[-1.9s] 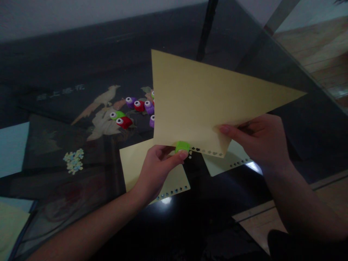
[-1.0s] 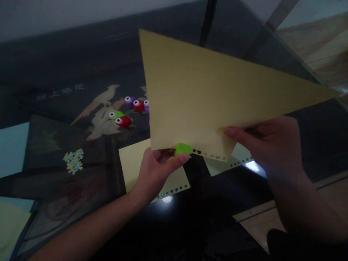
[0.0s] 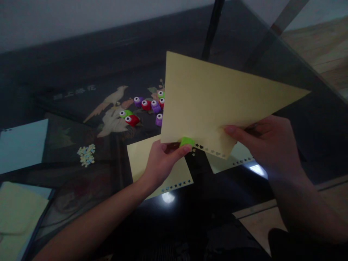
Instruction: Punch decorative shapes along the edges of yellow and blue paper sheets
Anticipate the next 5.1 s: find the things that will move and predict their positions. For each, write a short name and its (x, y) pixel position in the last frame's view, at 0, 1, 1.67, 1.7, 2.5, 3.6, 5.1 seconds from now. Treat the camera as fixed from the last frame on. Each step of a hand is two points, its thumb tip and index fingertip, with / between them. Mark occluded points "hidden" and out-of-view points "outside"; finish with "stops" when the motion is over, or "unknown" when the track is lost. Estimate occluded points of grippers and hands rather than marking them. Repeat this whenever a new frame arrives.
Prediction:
yellow paper sheet: (213, 106) (214, 107) (235, 82) (236, 81) (240, 75) (303, 50) (228, 109)
green craft punch: (186, 143) (190, 145) (190, 147) (190, 147) (189, 150) (187, 113) hidden
left hand: (192, 146)/(190, 140) (196, 151)/(194, 144) (196, 157)/(188, 136) (196, 157)/(188, 135) (193, 159)/(193, 140) (188, 111)/(191, 108) (194, 59)/(200, 61)
right hand: (223, 129)/(223, 125) (222, 128)/(223, 125) (231, 120)/(234, 116) (232, 119)/(235, 116) (234, 117)/(237, 113) (288, 87)/(291, 84) (247, 106)/(239, 110)

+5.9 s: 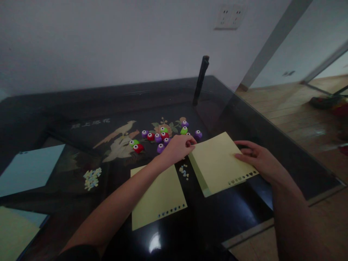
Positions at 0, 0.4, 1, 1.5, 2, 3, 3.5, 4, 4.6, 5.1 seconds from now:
yellow paper sheet: (222, 162) (217, 165) (215, 166) (215, 166) (215, 166) (197, 175) stops
left hand: (194, 147)/(196, 146) (191, 151)/(194, 151) (191, 152)/(193, 150) (191, 153)/(193, 150) (191, 153)/(193, 150) (153, 161)/(157, 162) (144, 179)/(140, 160) (146, 183)/(144, 164) (145, 182)/(144, 165) (138, 172)/(138, 171)
right hand: (233, 154)/(232, 144) (228, 161)/(227, 149) (227, 162)/(225, 151) (226, 163)/(225, 153) (226, 163)/(224, 154) (218, 157)/(215, 153) (171, 169)/(169, 152) (171, 174)/(169, 158) (172, 173)/(167, 156) (170, 170)/(170, 161)

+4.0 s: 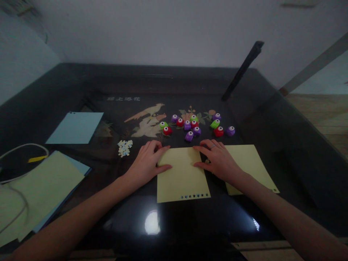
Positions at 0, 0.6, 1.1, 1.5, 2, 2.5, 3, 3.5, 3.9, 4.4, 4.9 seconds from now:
yellow paper sheet: (182, 173) (182, 173) (182, 174) (190, 165) (189, 154) (188, 154) (186, 156) (185, 164) (186, 169) (187, 167) (183, 136)
purple craft punch: (197, 132) (197, 132) (197, 132) (197, 132) (197, 132) (197, 132) (197, 132) (197, 132) (197, 132) (197, 131) (227, 147)
left hand: (170, 165)/(169, 147) (169, 163)/(170, 148) (166, 153)/(166, 152) (172, 148)/(170, 148) (176, 160)/(170, 172) (176, 164)/(173, 170) (175, 164)/(172, 167) (176, 169)/(174, 169) (177, 172)/(178, 170) (177, 172)/(177, 170) (178, 152)/(177, 146)
right hand: (194, 163)/(194, 148) (195, 162)/(193, 145) (196, 159)/(198, 150) (203, 153)/(203, 154) (204, 147)/(204, 147) (204, 147)/(203, 146) (202, 148)/(202, 148) (204, 131)/(203, 127) (199, 134)/(197, 129) (199, 134)/(197, 130) (220, 154)/(218, 142)

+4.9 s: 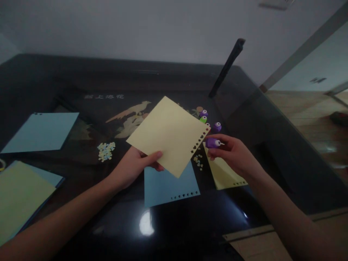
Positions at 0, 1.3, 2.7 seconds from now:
yellow paper sheet: (169, 135) (176, 134) (175, 139)
purple craft punch: (213, 144) (208, 151) (205, 152)
left hand: (164, 152)/(164, 146) (176, 158)/(175, 170) (176, 163)/(177, 174)
right hand: (207, 151)/(205, 139) (207, 159)/(205, 150) (201, 160)/(201, 154)

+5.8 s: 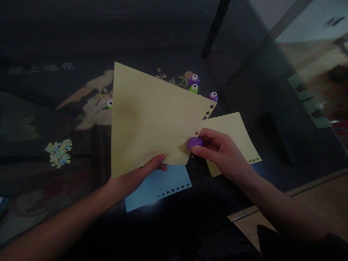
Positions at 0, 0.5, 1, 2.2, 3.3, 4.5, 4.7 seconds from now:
yellow paper sheet: hidden hidden hidden (152, 117) (154, 117) (159, 120) (160, 118)
purple craft punch: (195, 144) (194, 143) (195, 143) (200, 140) (204, 148) (209, 82) (206, 84)
right hand: (189, 150)/(191, 143) (189, 148)/(193, 145) (191, 148)/(193, 142) (203, 133)/(191, 136) (203, 142)/(197, 148) (205, 85)/(205, 79) (200, 87)/(203, 83)

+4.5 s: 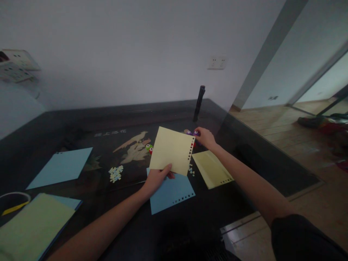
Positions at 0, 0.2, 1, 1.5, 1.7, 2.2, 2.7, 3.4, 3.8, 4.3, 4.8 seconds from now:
yellow paper sheet: (172, 151) (173, 150) (177, 155) (185, 155) (191, 153) (217, 163) stops
left hand: (172, 164)/(172, 177) (172, 165)/(172, 177) (175, 169)/(175, 174) (172, 158)/(171, 152) (177, 149)/(174, 141) (198, 153)/(200, 148) (197, 158)/(196, 149) (196, 158)/(195, 155) (199, 154)/(198, 154) (203, 169)/(201, 163) (204, 176)/(204, 165)
right hand: (195, 135)/(194, 132) (193, 136)/(194, 134) (190, 144)/(190, 143) (200, 153)/(201, 151) (209, 152)/(209, 149) (232, 162)/(232, 156) (231, 166)/(231, 163) (230, 167)/(229, 165) (233, 163)/(231, 162) (228, 158)/(226, 155) (228, 158)/(226, 155)

